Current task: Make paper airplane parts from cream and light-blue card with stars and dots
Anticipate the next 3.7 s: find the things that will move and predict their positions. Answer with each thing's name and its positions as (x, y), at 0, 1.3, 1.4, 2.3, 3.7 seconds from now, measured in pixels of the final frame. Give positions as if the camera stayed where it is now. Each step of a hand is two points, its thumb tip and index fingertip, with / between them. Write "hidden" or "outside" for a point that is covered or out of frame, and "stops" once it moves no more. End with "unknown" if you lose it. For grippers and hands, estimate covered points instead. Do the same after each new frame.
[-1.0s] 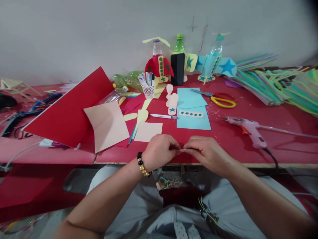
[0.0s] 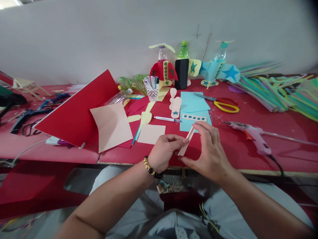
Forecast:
rolled cream paper tube: (187, 141) (188, 144) (189, 144) (191, 150) (180, 140)
left hand: (189, 139)/(186, 144) (192, 144)/(189, 147) (192, 145)/(190, 150) (195, 150)/(191, 156) (185, 140)/(178, 140)
right hand: (183, 153)/(193, 125) (185, 158)/(191, 126) (186, 156)/(195, 124) (192, 141)/(197, 149) (249, 140)/(254, 138)

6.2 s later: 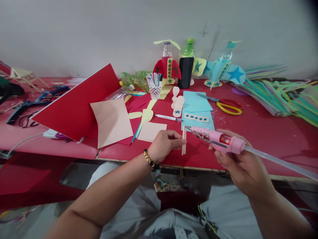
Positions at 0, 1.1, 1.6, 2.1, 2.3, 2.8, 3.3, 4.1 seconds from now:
rolled cream paper tube: (184, 140) (181, 135) (179, 133) (177, 130) (176, 129) (178, 131) (175, 128) (176, 129)
pink hot glue gun: (220, 139) (217, 145) (215, 147) (213, 149) (212, 149) (213, 147) (210, 148) (221, 144)
left hand: (190, 142)/(182, 141) (186, 136)/(179, 137) (183, 133)/(177, 134) (180, 129)/(174, 132) (179, 127)/(173, 130) (182, 131)/(175, 133) (179, 127)/(173, 130) (178, 127)/(173, 130)
right hand: (217, 153)/(218, 133) (216, 159)/(212, 137) (215, 160)/(212, 138) (214, 162)/(209, 140) (214, 162)/(209, 140) (214, 160)/(210, 138) (213, 161)/(209, 139) (223, 155)/(217, 135)

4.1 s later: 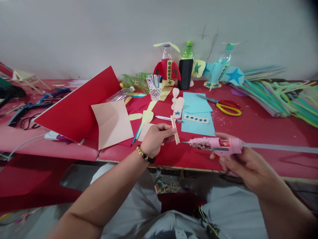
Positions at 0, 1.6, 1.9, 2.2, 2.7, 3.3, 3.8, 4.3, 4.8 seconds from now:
rolled cream paper tube: (175, 130) (176, 134) (178, 137) (184, 147) (185, 158) (187, 160) (188, 159) (191, 156) (192, 152)
pink hot glue gun: (220, 145) hidden (239, 145) (241, 144) stops
left hand: (178, 129)/(173, 132) (181, 134)/(173, 134) (184, 138)/(176, 136) (191, 149)/(183, 146) (195, 160)/(185, 157) (197, 165)/(187, 160) (197, 164)/(190, 162) (195, 166)/(190, 161) (193, 162)/(193, 162)

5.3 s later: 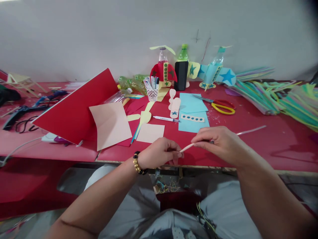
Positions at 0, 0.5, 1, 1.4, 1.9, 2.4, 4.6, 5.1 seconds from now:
rolled cream paper tube: (187, 148) (184, 146) (183, 145) (184, 143) (185, 142) (186, 145) (174, 142) (189, 151)
pink hot glue gun: (233, 139) (233, 139) (233, 139) (233, 139) (233, 139) (233, 139) (227, 135) (186, 134)
left hand: (185, 155)/(182, 159) (186, 148)/(184, 153) (184, 146)/(187, 146) (180, 145)/(182, 146) (179, 144)/(180, 141) (182, 146)/(183, 146) (177, 143)/(176, 146) (193, 151)/(191, 153)
right hand: (194, 142)/(192, 146) (186, 145)/(184, 148) (187, 143)/(186, 147) (191, 142)/(187, 143) (192, 142)/(189, 140) (193, 144)/(190, 145) (223, 148)/(224, 145) (192, 161)/(192, 147)

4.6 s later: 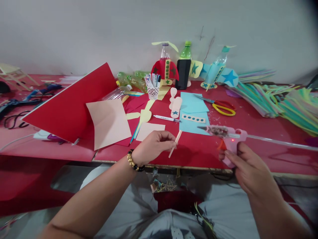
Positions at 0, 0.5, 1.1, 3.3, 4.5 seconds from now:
rolled cream paper tube: (175, 143) (191, 153) (194, 157) (181, 139) (183, 140)
pink hot glue gun: (230, 137) (189, 136) (192, 140) (217, 156) (223, 154)
left hand: (179, 145)/(178, 148) (196, 154)/(193, 155) (199, 161)/(194, 161) (185, 141)/(184, 141) (187, 143)/(185, 143)
right hand: (224, 150)/(225, 147) (193, 163)/(193, 149) (213, 153)/(210, 153) (217, 165)/(221, 142) (218, 164)/(224, 140)

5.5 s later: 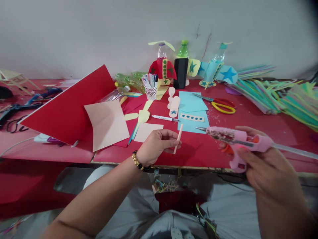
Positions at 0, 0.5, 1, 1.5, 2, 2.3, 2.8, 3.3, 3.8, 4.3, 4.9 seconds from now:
rolled cream paper tube: (178, 139) (177, 140) (183, 147) (183, 152) (186, 152) (187, 151) (187, 155) (189, 155) (203, 143) (195, 146) (189, 153)
pink hot glue gun: (238, 140) (236, 139) (226, 138) stops
left hand: (182, 142)/(179, 140) (180, 144)/(177, 141) (185, 152)/(182, 147) (187, 159)/(187, 153) (182, 156)/(186, 155) (180, 153)/(187, 153) (181, 155)/(184, 156) (183, 161)/(185, 144) (167, 137)/(165, 143) (181, 148)/(166, 137) (188, 150)/(174, 140)
right hand: (233, 147)/(236, 128) (235, 143)/(233, 144) (221, 136)/(221, 130) (191, 141)/(190, 143) (192, 146)/(192, 151) (192, 151)/(196, 155) (197, 157)/(193, 162) (199, 158)/(197, 161) (217, 151)/(216, 152) (207, 152)/(210, 161) (187, 155)/(187, 154)

